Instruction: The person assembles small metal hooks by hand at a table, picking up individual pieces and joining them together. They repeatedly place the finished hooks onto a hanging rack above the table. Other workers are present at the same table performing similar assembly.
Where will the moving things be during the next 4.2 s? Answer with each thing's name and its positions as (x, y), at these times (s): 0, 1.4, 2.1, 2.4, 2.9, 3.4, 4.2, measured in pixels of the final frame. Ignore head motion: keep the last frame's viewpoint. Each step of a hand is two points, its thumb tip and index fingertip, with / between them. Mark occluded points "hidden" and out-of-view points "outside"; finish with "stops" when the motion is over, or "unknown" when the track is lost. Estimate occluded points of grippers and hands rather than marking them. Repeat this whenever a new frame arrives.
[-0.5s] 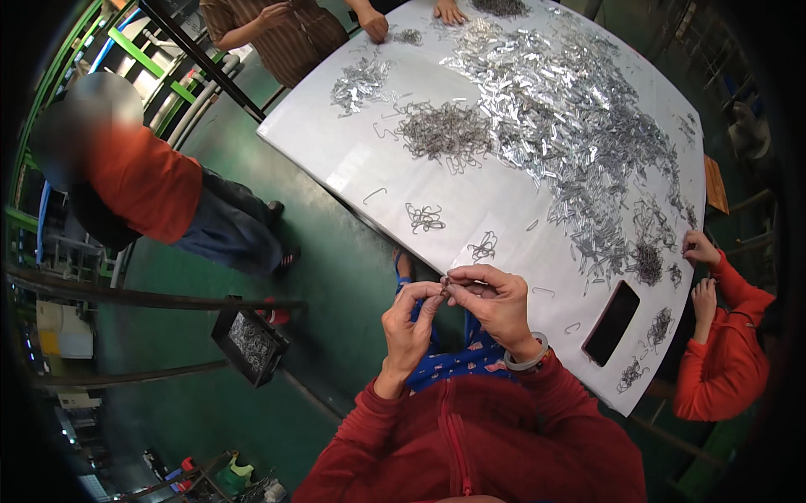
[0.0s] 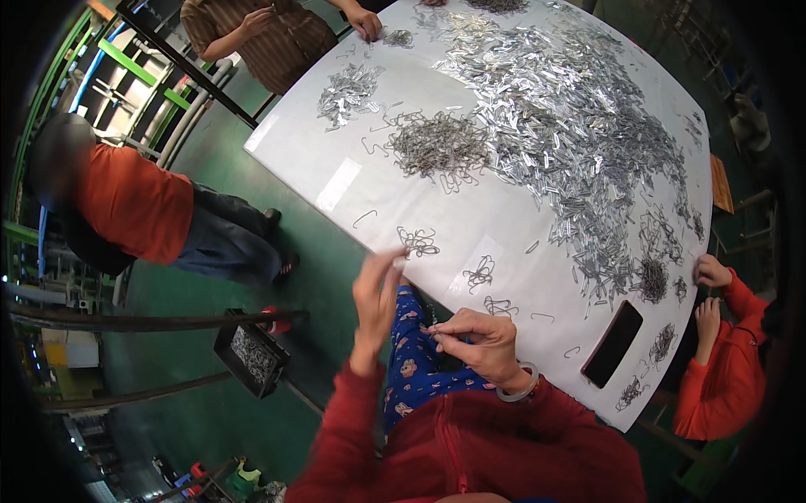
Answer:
chain of linked metal hooks and strips: (429, 328) (435, 352) (429, 347) (437, 348) (440, 360) stops
flat silver metal strip: (533, 246) (533, 246) (523, 233) (471, 314) (446, 348) (444, 363) (446, 357)
left hand: (407, 263)/(406, 246) (427, 345)/(425, 341) (421, 348)/(420, 340) (431, 347)/(431, 342) (439, 356)/(429, 341) (445, 175)/(444, 174) (436, 191)/(430, 190)
right hand: (440, 338)/(435, 328) (440, 351)/(434, 338) (527, 242)/(516, 231) (460, 324)/(448, 306) (450, 356)/(445, 344) (456, 361)/(452, 353) (456, 349)/(450, 343)

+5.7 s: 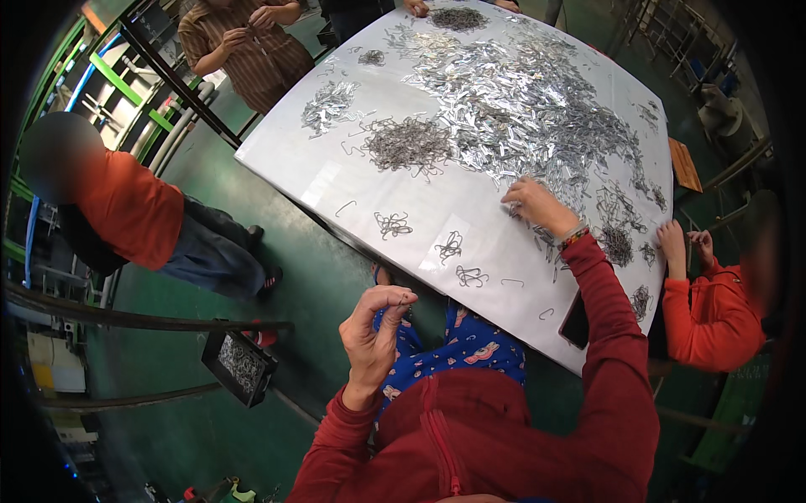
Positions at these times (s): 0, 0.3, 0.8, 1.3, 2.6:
chain of linked metal hooks and strips: (411, 306) (409, 306) (423, 299) (425, 285) (404, 287)
small wire hook: (405, 298) (406, 295) (419, 292) (422, 281) (396, 271)
flat silver metal strip: hidden (511, 208) (437, 246) (427, 277) (409, 291)
left hand: (404, 303)/(402, 297) (403, 304)/(401, 299) (415, 300)/(414, 294) (418, 291)/(415, 283) (393, 273)/(392, 266)
right hand: (517, 207)/(508, 202) (517, 212)/(517, 212) (441, 242)/(442, 237) (433, 282)/(429, 272) (417, 296)/(411, 289)

